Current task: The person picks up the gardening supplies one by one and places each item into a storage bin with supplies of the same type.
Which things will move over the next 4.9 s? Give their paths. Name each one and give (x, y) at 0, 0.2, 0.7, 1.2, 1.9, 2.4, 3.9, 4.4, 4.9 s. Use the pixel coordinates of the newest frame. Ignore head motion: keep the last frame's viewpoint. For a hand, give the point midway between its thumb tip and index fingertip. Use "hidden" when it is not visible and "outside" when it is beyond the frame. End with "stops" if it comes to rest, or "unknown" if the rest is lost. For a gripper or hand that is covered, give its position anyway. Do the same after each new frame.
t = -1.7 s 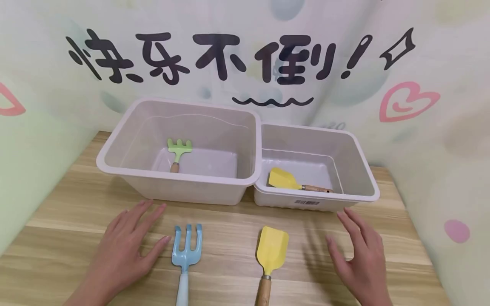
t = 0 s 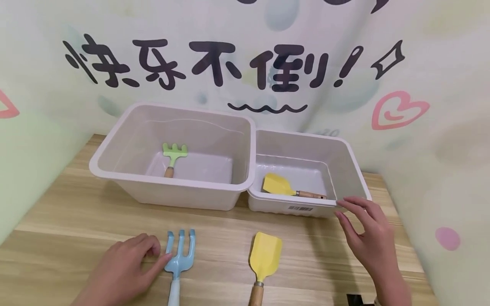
light blue hand rake: (178, 269) (178, 269) (176, 268) (176, 269) (175, 269) (176, 268) (180, 263) (183, 255) (191, 247)
left hand: (165, 259) (167, 264) (171, 272) (171, 272) (172, 282) (173, 282) (176, 270) (178, 260) (188, 250)

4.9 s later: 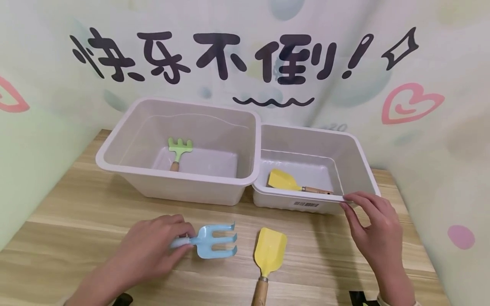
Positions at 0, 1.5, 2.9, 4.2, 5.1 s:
light blue hand rake: (196, 241) (183, 221) (177, 209) (173, 192) (171, 184)
left hand: (193, 244) (180, 224) (173, 212) (169, 197) (166, 189)

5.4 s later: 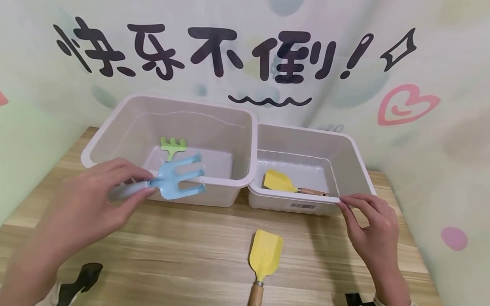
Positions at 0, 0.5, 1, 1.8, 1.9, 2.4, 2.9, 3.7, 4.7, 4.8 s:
light blue hand rake: (158, 182) (155, 178) (159, 172) (162, 163) (162, 163) (166, 156) (167, 150) (178, 142) stops
left hand: (152, 189) (149, 185) (152, 179) (156, 170) (156, 169) (160, 161) (161, 154) (173, 145) stops

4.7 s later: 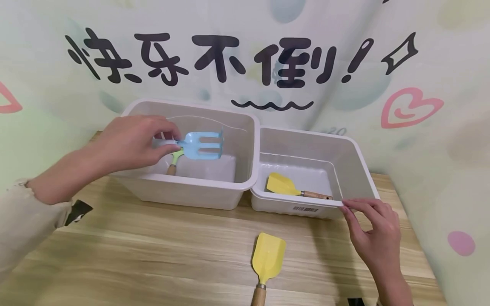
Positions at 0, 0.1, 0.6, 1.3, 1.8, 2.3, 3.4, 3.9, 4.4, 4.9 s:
light blue hand rake: (183, 144) (183, 143) (183, 143) (184, 133) (185, 130) (186, 123) (188, 159) stops
left hand: (179, 148) (178, 147) (179, 147) (179, 138) (180, 134) (180, 128) (176, 113) (173, 115) (171, 129) (161, 141)

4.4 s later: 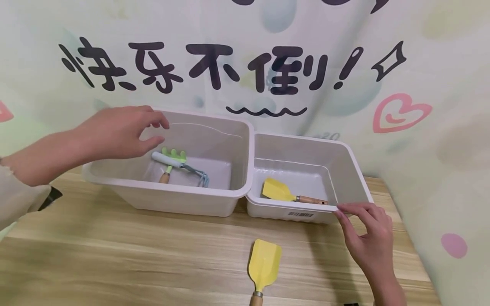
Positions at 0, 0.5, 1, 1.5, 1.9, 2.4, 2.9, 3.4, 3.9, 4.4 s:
left hand: (165, 136) (156, 147) (149, 156) (140, 167) (136, 177) (133, 179) (133, 184) stops
right hand: (337, 211) (335, 210) (336, 210) (336, 209) (336, 210) (335, 210) (335, 209) (333, 210) (320, 218) (297, 233)

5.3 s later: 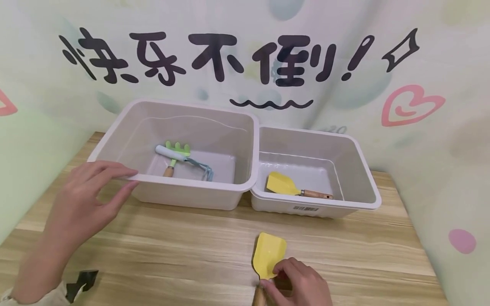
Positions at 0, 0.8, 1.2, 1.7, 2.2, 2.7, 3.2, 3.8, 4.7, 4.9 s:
yellow trowel with wooden handle: (265, 274) (264, 275) (267, 274) (271, 272) (274, 271) (275, 270) (277, 268) (278, 268) (277, 264) (276, 263)
right hand: (265, 279) (258, 291) (266, 287) (275, 280) (276, 274) (276, 274) (277, 270) (279, 270) (279, 266) (278, 264)

